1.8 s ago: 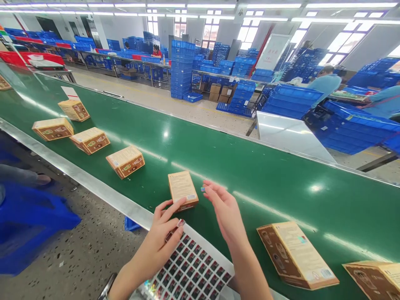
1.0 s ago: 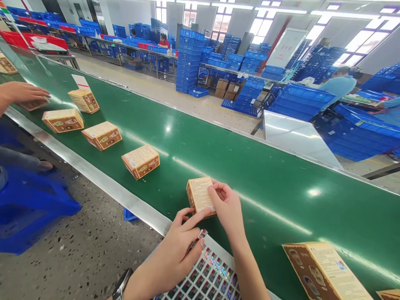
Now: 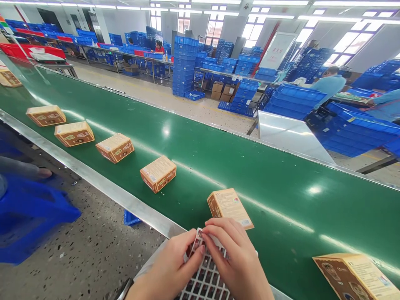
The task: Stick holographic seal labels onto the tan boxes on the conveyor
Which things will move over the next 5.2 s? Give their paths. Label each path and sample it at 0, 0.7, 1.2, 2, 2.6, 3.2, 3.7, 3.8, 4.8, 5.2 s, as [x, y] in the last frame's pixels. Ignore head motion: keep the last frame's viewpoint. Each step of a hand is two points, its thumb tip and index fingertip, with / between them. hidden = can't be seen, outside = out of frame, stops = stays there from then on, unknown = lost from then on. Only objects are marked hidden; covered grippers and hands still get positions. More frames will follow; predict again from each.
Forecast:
sheet of holographic labels: [205, 273] [178, 248] [194, 274] [216, 283] [206, 262] [206, 286] [201, 288] [201, 288] [199, 284] [204, 291]
tan box: [158, 173] [176, 182] [195, 197] [216, 207] outside stops
tan box: [115, 148] [115, 148] [115, 148] [115, 148] [115, 148] [115, 148] [115, 148] [115, 148] [115, 148] [218, 203]
holographic seal label: hidden [218, 196] [203, 188] [227, 198] [286, 230] stops
left hand: [206, 240]/[201, 256] [167, 208]/[171, 218] [191, 243]/[190, 260] [211, 266]/[211, 282] [187, 223]/[189, 203] [214, 255]/[206, 263] [213, 255]/[206, 265] [213, 255]/[207, 264] [206, 243]/[197, 260] [207, 267]/[204, 277]
right hand: [208, 233]/[201, 235] [224, 200]/[219, 197] [204, 185]/[204, 192] [230, 193]/[237, 194] [231, 247]/[229, 236] [221, 257]/[219, 267] [219, 257]/[217, 268] [218, 256]/[218, 269] [229, 253]/[223, 259] [223, 198]/[231, 179]

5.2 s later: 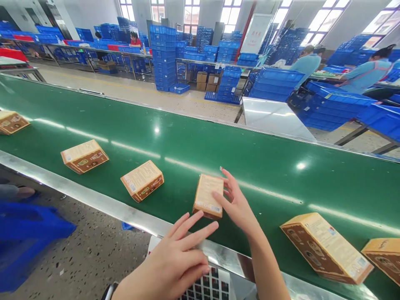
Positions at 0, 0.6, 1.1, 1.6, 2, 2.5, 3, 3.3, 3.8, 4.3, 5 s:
sheet of holographic labels: [203, 283] [213, 287] [226, 291] [225, 291] [210, 286] [210, 282] [200, 280] [209, 287] [220, 294] [211, 280] [203, 276]
tan box: [209, 196] [219, 211] [232, 217] [388, 274] stops
tan box: [143, 180] [143, 180] [143, 180] [143, 180] [143, 180] [143, 180] [221, 204] [228, 206] [239, 210] outside outside
holographic seal label: [221, 168] [229, 205] [244, 210] [328, 238] [328, 238] [328, 238] [328, 238] [328, 238] [328, 238] [328, 238] hidden
holographic seal label: hidden hidden hidden hidden hidden hidden [232, 198] [237, 200] [251, 204] [323, 228] [323, 228]
left hand: [204, 260]/[202, 270] [220, 267]/[216, 274] [237, 280]/[231, 277] [236, 269]/[228, 276] [214, 243]/[211, 255] [203, 236]/[206, 252] [205, 248]/[207, 260] [216, 257]/[216, 267] [229, 266]/[228, 277] [213, 242]/[211, 259] [202, 241]/[199, 252]
right hand: [214, 190]/[221, 169] [232, 203]/[229, 207] [244, 206]/[243, 212] [271, 215]/[270, 212] [229, 249]/[219, 241] [232, 247]/[225, 251] [235, 194]/[230, 196] [240, 195]/[236, 200] [250, 199]/[254, 203] [241, 232]/[239, 223] [225, 242]/[215, 239]

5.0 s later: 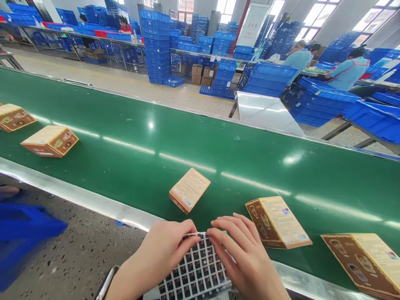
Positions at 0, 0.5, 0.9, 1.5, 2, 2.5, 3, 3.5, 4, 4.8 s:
sheet of holographic labels: [195, 268] [193, 271] [199, 280] [211, 281] [222, 284] [209, 272] [198, 271] [201, 270] [195, 258] [182, 244]
tan box: [189, 190] [189, 190] [189, 190] [229, 202] [241, 203] [312, 233] stops
tan box: [50, 141] [50, 141] [50, 141] [50, 141] [50, 141] [50, 141] [50, 141] [50, 141] [50, 141] [155, 174]
holographic seal label: hidden hidden [239, 177] [238, 195] [253, 198] [325, 225] [325, 225] [325, 225] [325, 225] hidden
left hand: [194, 235]/[192, 246] [194, 232]/[191, 245] [200, 259]/[198, 264] [215, 260]/[213, 265] [226, 265]/[223, 268] [206, 249]/[207, 255] [199, 243]/[197, 256] [198, 243]/[197, 257] [188, 229]/[188, 242] [168, 213]/[171, 221]
right hand: [217, 235]/[207, 233] [220, 235]/[208, 240] [237, 191]/[240, 179] [241, 195]/[237, 201] [253, 195]/[262, 197] [224, 253]/[220, 240] [218, 249]/[212, 245] [220, 244]/[212, 247] [225, 240]/[221, 246] [184, 167]/[183, 170]

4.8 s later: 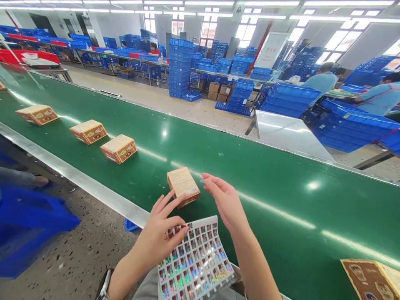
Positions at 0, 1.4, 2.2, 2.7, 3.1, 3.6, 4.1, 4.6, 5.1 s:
sheet of holographic labels: [195, 262] [218, 278] outside [207, 294] [180, 230] [189, 253] [199, 266] [210, 273] [219, 276]
tan box: [183, 185] [221, 206] [297, 239] stops
tan box: [119, 148] [119, 148] [119, 148] [119, 148] [119, 148] [187, 177] [196, 182] [207, 188] [338, 247]
holographic seal label: [202, 181] [314, 236] stops
holographic seal label: hidden hidden hidden hidden [235, 205] [196, 167] [204, 174] [216, 180] [224, 184]
left hand: [183, 225]/[185, 235] [214, 254]/[211, 262] [215, 274]/[208, 285] [206, 261]/[201, 273] [176, 202]/[173, 209] [185, 216]/[183, 222] [198, 239]/[195, 243] [211, 249]/[206, 252] [216, 260]/[213, 263]
right hand: [204, 180]/[201, 182] [237, 203]/[235, 203] [232, 272]/[227, 271] [230, 272]/[223, 277] [242, 208]/[233, 207] [197, 165]/[196, 169] [206, 171]/[205, 174] [214, 176]/[216, 181] [242, 183]/[242, 188]

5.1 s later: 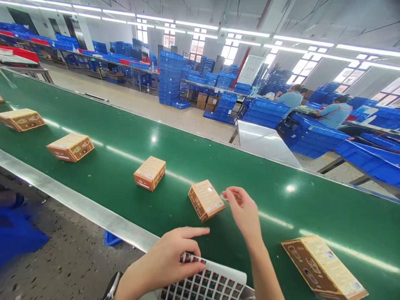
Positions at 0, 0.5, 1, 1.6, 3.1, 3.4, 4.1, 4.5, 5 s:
sheet of holographic labels: [203, 282] [207, 289] [197, 280] [186, 277] [207, 299] [200, 293] [202, 290] [195, 287] [183, 288]
tan box: [150, 172] [150, 172] [150, 172] [179, 197] [217, 220] [274, 252] stops
holographic seal label: hidden hidden hidden [182, 169] [229, 210] stops
left hand: [200, 266]/[197, 269] [200, 264]/[197, 264] [193, 250]/[190, 257] [171, 267]/[176, 270] [198, 284]/[203, 288] [202, 267]/[203, 268] [199, 261]/[198, 263] [195, 250]/[191, 266] [183, 256]/[183, 265]
right hand: [225, 188]/[225, 192] [213, 251]/[208, 258] [212, 252]/[205, 258] [180, 193]/[183, 171] [237, 211]/[235, 208] [213, 264]/[204, 260] [214, 260]/[209, 266] [212, 254]/[202, 253] [207, 201]/[203, 198]

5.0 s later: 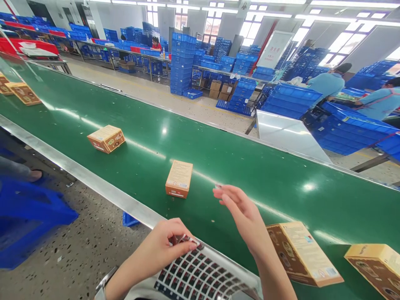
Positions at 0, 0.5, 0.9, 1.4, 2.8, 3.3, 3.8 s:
sheet of holographic labels: [197, 273] [189, 262] [191, 265] [198, 271] [156, 208] [163, 222] [170, 228]
tan box: [179, 178] [191, 183] [198, 187] [207, 192] hidden hidden hidden
tan box: [106, 138] [106, 138] [106, 138] [106, 138] [106, 138] [142, 169] [154, 175]
holographic seal label: [217, 187] [199, 170] [204, 177] [215, 182] hidden hidden hidden
holographic seal label: hidden hidden hidden hidden hidden [193, 168] [182, 161]
left hand: [197, 244]/[196, 253] [188, 236]/[191, 240] [198, 243]/[201, 247] [210, 254]/[211, 258] [147, 175]/[143, 184] [169, 200]/[166, 205] [179, 207]/[176, 213]
right hand: [223, 194]/[218, 190] [200, 168]/[199, 171] [204, 174]/[204, 180] [214, 177]/[221, 178] unknown

